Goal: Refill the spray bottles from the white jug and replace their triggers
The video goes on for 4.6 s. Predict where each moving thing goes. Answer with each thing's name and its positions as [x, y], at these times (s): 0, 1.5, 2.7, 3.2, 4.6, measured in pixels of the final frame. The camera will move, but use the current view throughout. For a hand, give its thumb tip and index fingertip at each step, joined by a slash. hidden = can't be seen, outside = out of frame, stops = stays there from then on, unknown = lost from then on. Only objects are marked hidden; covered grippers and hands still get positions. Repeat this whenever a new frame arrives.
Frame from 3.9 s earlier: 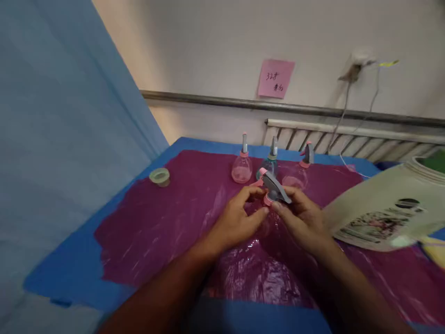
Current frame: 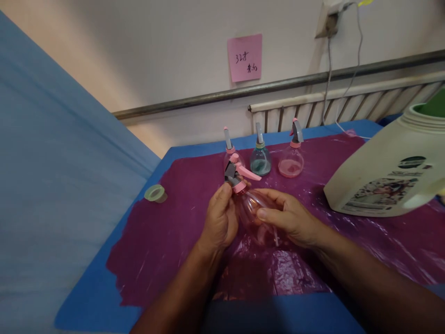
pink spray bottle: [255, 212] [256, 213] [205, 179] [197, 177] [199, 175]
pink spray bottle: [230, 155] [230, 155] [230, 155] [230, 155] [265, 205]
pink and grey spray trigger: [228, 139] [228, 139] [228, 139] [228, 139] [261, 176]
left hand: [232, 182]/[243, 183] [241, 186]/[243, 189] [197, 161]/[188, 156] [194, 161]/[190, 157] [274, 217]/[262, 190]
right hand: [254, 213]/[246, 195] [253, 219]/[247, 194] [259, 201]/[253, 188] [254, 206]/[250, 193] [264, 197]/[271, 187]

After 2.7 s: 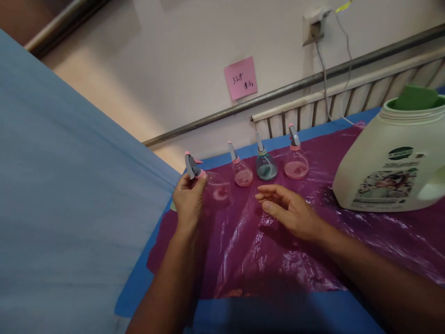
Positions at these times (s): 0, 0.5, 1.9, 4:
pink spray bottle: [242, 173] [242, 173] [269, 207] [266, 223]
pink and grey spray trigger: [233, 152] [233, 152] [266, 180] [274, 188]
left hand: [207, 173]/[200, 170] [207, 173]/[203, 169] [280, 217]/[267, 193] [288, 230]/[278, 202]
right hand: [260, 203]/[257, 192] [257, 208]/[255, 196] [266, 199]/[271, 190] [271, 205]/[280, 170]

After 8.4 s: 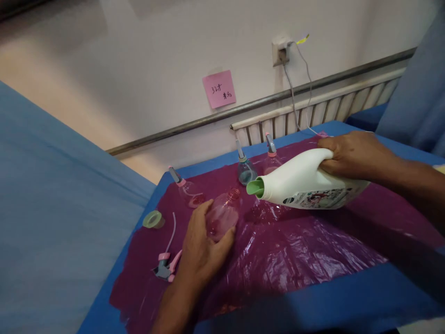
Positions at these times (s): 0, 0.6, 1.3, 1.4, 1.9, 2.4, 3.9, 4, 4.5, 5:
pink spray bottle: [222, 214] [226, 209] [226, 205] [226, 204] [227, 201] [228, 198] [240, 181] [243, 181] [251, 169] [244, 165]
white jug with green spout: [311, 181] [311, 181] [310, 182] [309, 182] [310, 182] [309, 182] [314, 178] [314, 178] [318, 176] [325, 174]
left hand: [229, 225]/[212, 201] [226, 224]/[221, 193] [216, 218]/[224, 190] [215, 218]/[225, 191] [214, 215]/[228, 187] [214, 210]/[230, 183] [220, 185]/[244, 168] [223, 182]/[247, 168] [231, 177]/[259, 167] [223, 180]/[248, 155]
right hand: [319, 161]/[321, 160] [317, 160]/[321, 161] [313, 161]/[317, 161] [312, 161]/[317, 162] [313, 161]/[316, 161] [313, 160]/[317, 161] [316, 157]/[319, 157] [316, 156]/[319, 156] [320, 155]/[322, 155] [331, 154]/[327, 153]

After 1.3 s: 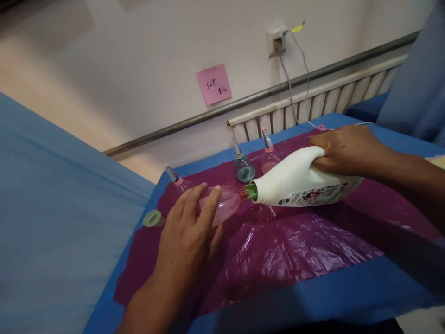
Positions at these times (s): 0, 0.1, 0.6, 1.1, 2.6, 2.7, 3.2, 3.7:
pink spray bottle: [222, 204] [222, 203] [222, 200] [223, 197] [235, 180] [237, 180] [244, 168] [237, 163]
white jug with green spout: [306, 178] [306, 178] [306, 179] [306, 178] [310, 174] [310, 174] [314, 172] [321, 170]
left hand: [212, 218]/[219, 190] [211, 217]/[220, 190] [210, 215]/[223, 186] [209, 210]/[225, 182] [214, 185]/[238, 167] [216, 182]/[241, 166] [224, 176]/[253, 165] [217, 180]/[241, 153]
right hand: [310, 156]/[314, 156] [309, 157]/[314, 157] [309, 156]/[313, 157] [309, 155]/[314, 156] [313, 152]/[316, 152] [313, 151]/[316, 151] [317, 151]/[319, 150] [328, 149]/[324, 147]

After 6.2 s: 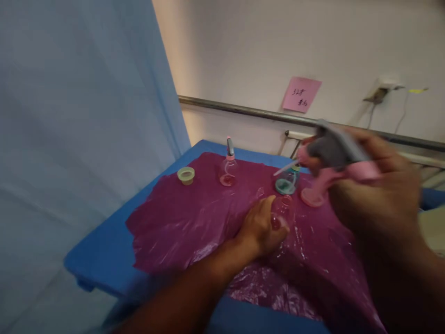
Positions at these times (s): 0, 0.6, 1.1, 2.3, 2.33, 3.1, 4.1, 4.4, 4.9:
pink spray bottle: hidden [285, 224] [291, 232] [289, 245] [289, 246] [289, 247] [287, 246] [289, 247] [294, 249]
pink and grey spray trigger: [334, 153] [325, 199] [329, 200] [323, 201] [324, 201] [315, 195] [321, 204] stops
right hand: [306, 169]/[312, 139] [314, 205]/[314, 188] [316, 209]/[305, 206] [316, 210]/[306, 193] [316, 211]/[306, 193] [321, 210]/[309, 191] [318, 212]/[308, 192] [315, 216]/[307, 193] [319, 218]/[310, 194]

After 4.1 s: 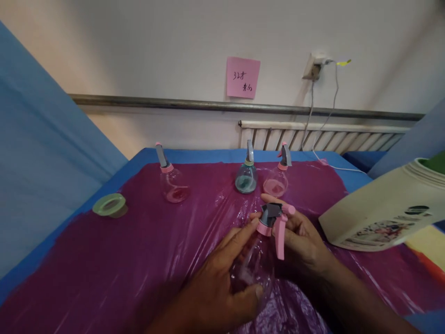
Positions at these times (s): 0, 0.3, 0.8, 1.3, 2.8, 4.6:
pink spray bottle: [254, 265] [255, 268] [260, 269] [268, 265] [206, 183] [206, 183]
pink and grey spray trigger: [274, 215] [269, 218] [272, 218] [277, 218] [202, 156] [202, 156]
teal spray bottle: [246, 178] [246, 178] [246, 178] [246, 178] [246, 178] [250, 241]
left hand: [257, 294]/[255, 223] [261, 296]/[264, 223] [262, 301]/[263, 222] [274, 318]/[267, 223] [253, 269]/[246, 278] [254, 264]/[252, 228]
right hand: [271, 228]/[262, 199] [267, 237]/[260, 202] [273, 236]/[264, 202] [276, 240]/[272, 203] [243, 158]/[257, 138] [253, 241]/[264, 197]

